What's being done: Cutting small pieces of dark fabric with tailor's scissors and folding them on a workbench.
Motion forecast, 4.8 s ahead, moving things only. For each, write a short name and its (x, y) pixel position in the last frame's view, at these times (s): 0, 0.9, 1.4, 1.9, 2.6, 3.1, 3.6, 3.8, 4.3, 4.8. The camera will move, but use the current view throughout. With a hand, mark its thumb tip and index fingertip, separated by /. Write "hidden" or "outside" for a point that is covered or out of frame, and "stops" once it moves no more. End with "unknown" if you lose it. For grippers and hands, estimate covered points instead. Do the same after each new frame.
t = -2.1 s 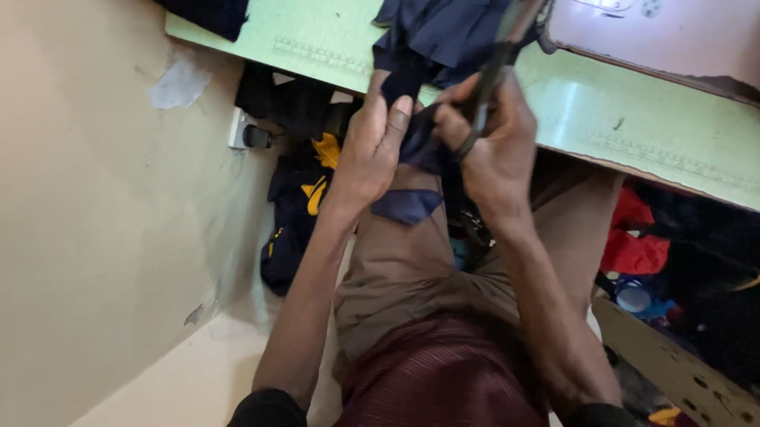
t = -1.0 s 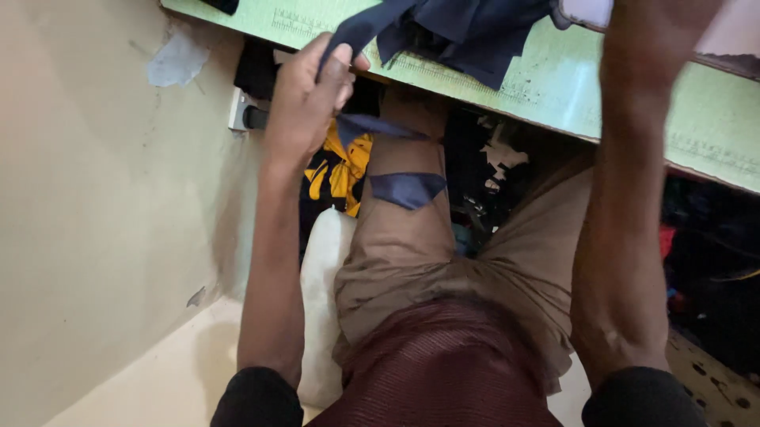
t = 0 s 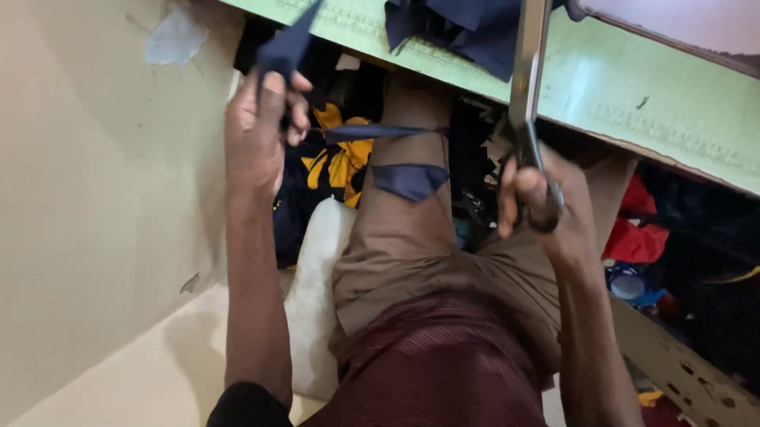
black-handled tailor's scissors: (526, 119) (583, 180) (662, 195) (727, 88) outside stops
pile of navy fabric pieces: (463, 26) (463, 26) (463, 26) outside outside outside stops
triangular navy fabric piece: hidden hidden hidden hidden hidden (537, 84) (530, 64) (527, 44) (531, 55) (538, 49)
navy fabric strip: (285, 50) (317, 73) hidden hidden hidden hidden hidden hidden hidden hidden
left hand: (279, 77)/(306, 87) (325, 105)/(327, 101) (448, 168)/(439, 139) (528, 13)/outside outside (533, 51)/(545, 2) (547, 17)/(544, 7) outside (502, 33)/outside (407, 4)/outside
right hand: (516, 173)/(503, 185) (557, 240)/(544, 255) (630, 230)/(602, 253) (698, 150)/(728, 155) (660, 99)/(670, 89) (555, 55)/(541, 53) (562, 115)/(573, 117) (555, 91)/(562, 98) (564, 97)/(584, 112) (551, 75)/(561, 91)

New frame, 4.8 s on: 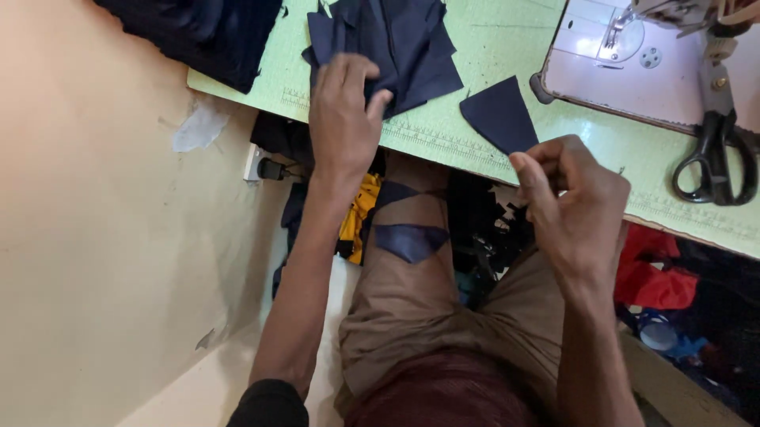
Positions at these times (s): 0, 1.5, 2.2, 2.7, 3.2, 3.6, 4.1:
triangular navy fabric piece: (411, 241) (411, 241) (411, 241) (411, 241) (466, 226) (583, 249) (502, 217)
narrow navy fabric piece: (398, 192) (398, 192) (398, 192) (398, 192) (389, 195) (386, 191) (287, 159)
left hand: (388, 91)/(373, 70) (511, 136)/(507, 138) unknown
right hand: (516, 155)/(528, 167) (511, 176)/(535, 144) (497, 172)/(485, 177) (471, 236)/(472, 232) (503, 216)/(505, 215) (622, 241)/(624, 254) (597, 266)/(588, 265)

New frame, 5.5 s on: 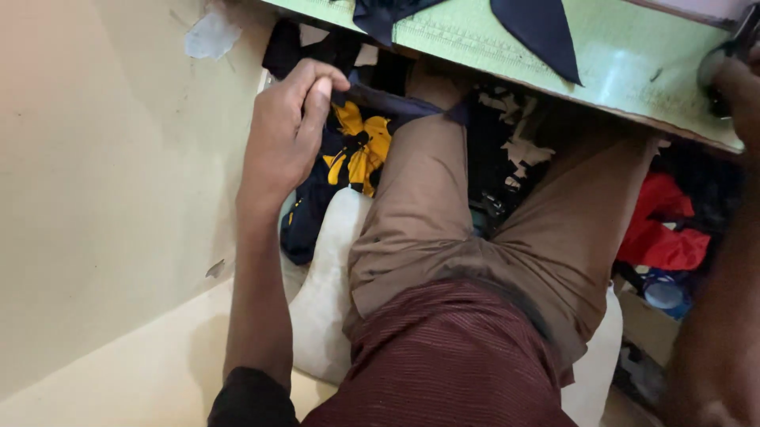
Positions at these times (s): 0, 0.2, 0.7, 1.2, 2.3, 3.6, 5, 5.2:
black-handled tailor's scissors: (727, 65) (607, 127) (370, 155) (612, 12) outside (480, 37) (513, 118) (446, 64)
narrow navy fabric piece: (362, 97) (303, 141) (296, 138) hidden hidden hidden hidden hidden
bunch of navy fabric pieces: hidden hidden hidden outside outside (407, 10) (383, 13) outside
left hand: (324, 81)/(346, 91) (285, 126)/(302, 101) (281, 117)/(264, 84) (413, 104)/(437, 109) (464, 58)/outside outside outside outside
right hand: (712, 67)/(736, 70) (549, 181)/(558, 176) (385, 223)/(395, 237) outside outside (473, 100)/(469, 127) (534, 178)/(497, 202) (451, 120)/(426, 155)

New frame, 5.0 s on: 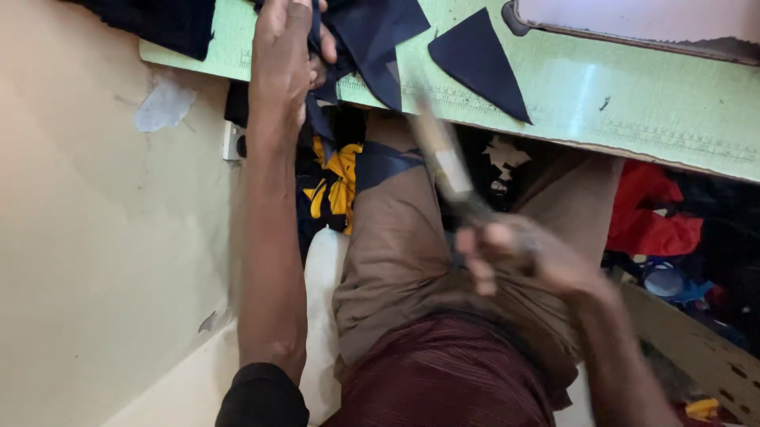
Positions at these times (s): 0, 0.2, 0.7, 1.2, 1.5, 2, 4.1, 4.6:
black-handled tailor's scissors: (457, 184) (381, 144) (392, 150) (411, 135) (518, 133) (690, 76) (689, 67) (689, 67)
bunch of navy fabric pieces: (321, 83) (317, 60) (307, 72) (309, 71) (342, 69) (394, 77) hidden hidden
triangular navy fabric piece: hidden hidden hidden hidden hidden hidden (492, 73) (477, 53)
left hand: outside/(322, 9) outside outside/(298, 18) outside/(301, 1) outside outside (473, 61)/(494, 34) (385, 94)/(398, 85)
right hand: (491, 233)/(461, 253) (398, 189)/(383, 215) (421, 185)/(416, 223) (423, 189)/(436, 210) (520, 187)/(503, 209) (648, 120)/(715, 105) (519, 106)/(528, 110) (472, 109)/(487, 113)

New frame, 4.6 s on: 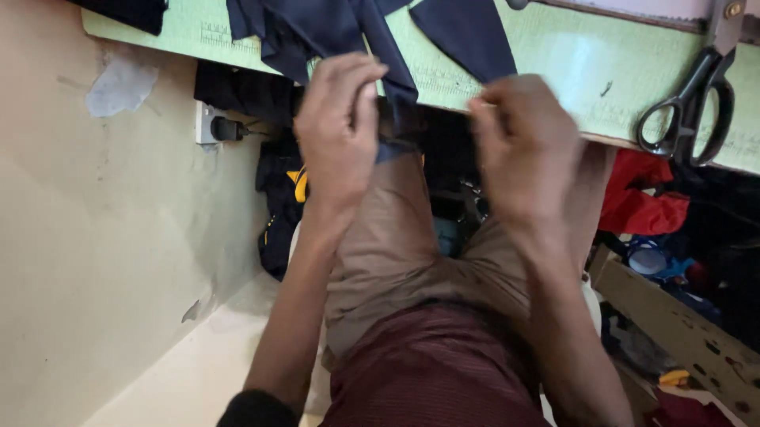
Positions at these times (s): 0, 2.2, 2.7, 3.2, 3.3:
right hand: (465, 97)/(481, 102) (531, 87)/(541, 94) (550, 66)/(556, 77) (545, 99)/(549, 107) (519, 106)/(522, 114)

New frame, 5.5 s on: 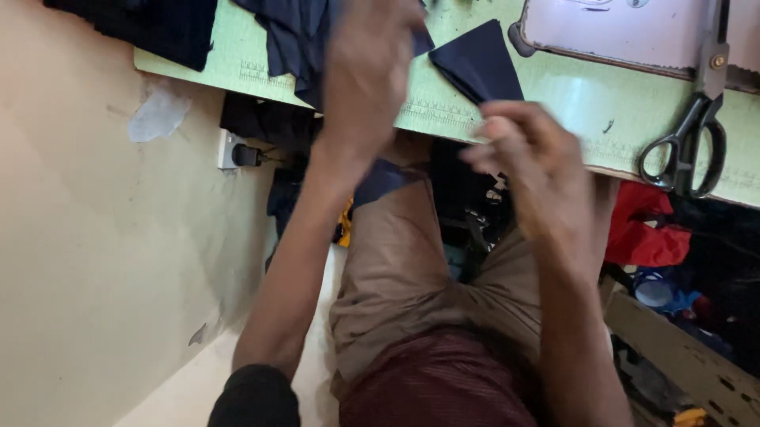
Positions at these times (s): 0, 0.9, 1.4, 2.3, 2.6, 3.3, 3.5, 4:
triangular navy fabric piece: hidden (497, 89) (498, 81) (481, 84) stops
small navy fabric piece: hidden hidden hidden hidden hidden (331, 23) (399, 118) (475, 170)
left hand: (413, 53)/(434, 53) (476, 66)/(486, 59) (478, 44)/(477, 26) unknown
right hand: (493, 120)/(481, 112) (525, 146)/(530, 148) (520, 126)/(533, 135) (560, 126)/(570, 134) (558, 137)/(568, 145) (451, 152)/(436, 152) (446, 112)/(415, 128) (481, 197)/(497, 173)

